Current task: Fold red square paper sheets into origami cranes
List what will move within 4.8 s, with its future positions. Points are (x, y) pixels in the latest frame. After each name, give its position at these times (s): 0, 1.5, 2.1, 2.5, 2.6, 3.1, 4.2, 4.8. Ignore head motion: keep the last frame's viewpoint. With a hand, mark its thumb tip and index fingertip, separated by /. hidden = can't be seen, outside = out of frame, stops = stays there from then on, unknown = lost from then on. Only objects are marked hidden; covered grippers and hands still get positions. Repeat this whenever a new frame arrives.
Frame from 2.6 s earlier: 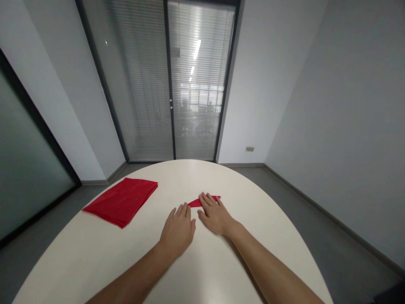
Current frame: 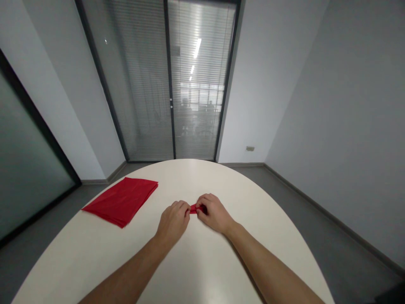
red paper crane: (194, 209) (191, 193) (196, 195) (193, 195) (192, 196) (194, 197) (195, 209) (194, 212)
left hand: (186, 211)/(190, 212) (183, 201)/(183, 198) (193, 205)/(189, 197) (192, 205)/(187, 195) (192, 205)/(187, 195) (193, 205)/(187, 193) (190, 209)/(190, 206) (189, 212)/(192, 209)
right hand: (201, 211)/(197, 210) (200, 201)/(204, 182) (196, 201)/(200, 198) (196, 202)/(198, 201) (195, 202)/(196, 201) (198, 200)/(203, 195) (198, 208)/(197, 209) (197, 213)/(197, 211)

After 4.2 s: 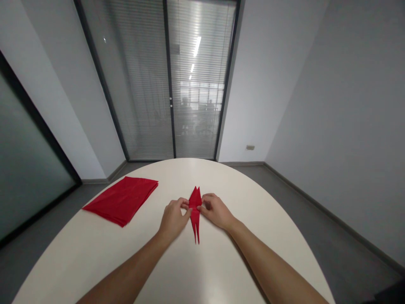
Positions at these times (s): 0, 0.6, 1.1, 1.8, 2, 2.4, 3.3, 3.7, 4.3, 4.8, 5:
red paper crane: (195, 208) (194, 211) (196, 215) (196, 215) (196, 215) (197, 219) (196, 202) (193, 211) (192, 203) stops
left hand: (190, 208)/(190, 205) (189, 211)/(192, 208) (189, 218)/(196, 219) (191, 215)/(192, 197) (191, 215)/(192, 196) (193, 216)/(192, 195) (188, 201)/(189, 200) (183, 208)/(190, 209) (189, 207)/(190, 211) (187, 208)/(187, 197) (187, 208)/(187, 196)
right hand: (198, 207)/(197, 208) (197, 212)/(197, 210) (207, 211)/(199, 214) (200, 214)/(195, 201) (200, 215)/(194, 197) (199, 215)/(194, 203) (198, 197)/(196, 196) (200, 206)/(196, 206) (197, 210)/(197, 212) stops

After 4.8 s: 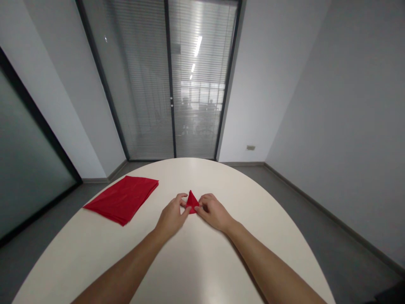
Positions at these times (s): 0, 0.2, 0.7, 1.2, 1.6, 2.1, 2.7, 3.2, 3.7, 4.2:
left hand: (188, 207)/(188, 197) (188, 208)/(188, 195) (188, 207)/(187, 200) (189, 208)/(193, 206) (191, 208)/(195, 204) (191, 209)/(193, 201) (191, 205)/(185, 193) (188, 203)/(188, 195) (189, 202)/(189, 201) (189, 204)/(193, 203)
right hand: (196, 208)/(200, 212) (196, 207)/(200, 212) (197, 208)/(197, 204) (197, 207)/(191, 203) (197, 206)/(193, 200) (198, 207)/(195, 204) (197, 203)/(197, 201) (196, 202)/(198, 197) (196, 204)/(198, 200) (201, 204)/(196, 201)

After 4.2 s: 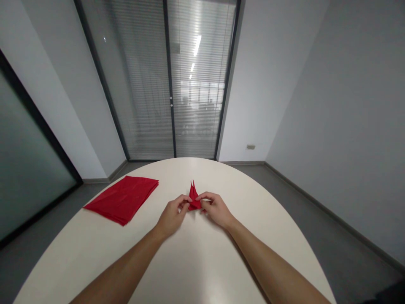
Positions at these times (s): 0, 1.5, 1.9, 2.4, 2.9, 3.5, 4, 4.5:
right hand: (201, 204)/(195, 201) (195, 203)/(194, 199) (195, 202)/(195, 201) (196, 202)/(195, 202) (196, 200)/(195, 198) (203, 193)/(204, 184) (207, 188)/(207, 190) (203, 192)/(203, 193)

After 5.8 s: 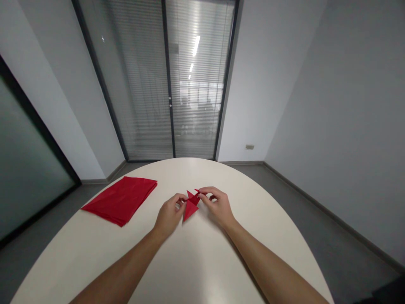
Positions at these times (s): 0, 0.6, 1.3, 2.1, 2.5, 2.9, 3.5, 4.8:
right hand: (200, 194)/(198, 193) (201, 193)/(201, 193) (194, 203)/(197, 187) (193, 204)/(195, 193) (193, 204)/(195, 194) (193, 205)/(195, 194) (192, 208)/(194, 196) (195, 201)/(197, 200)

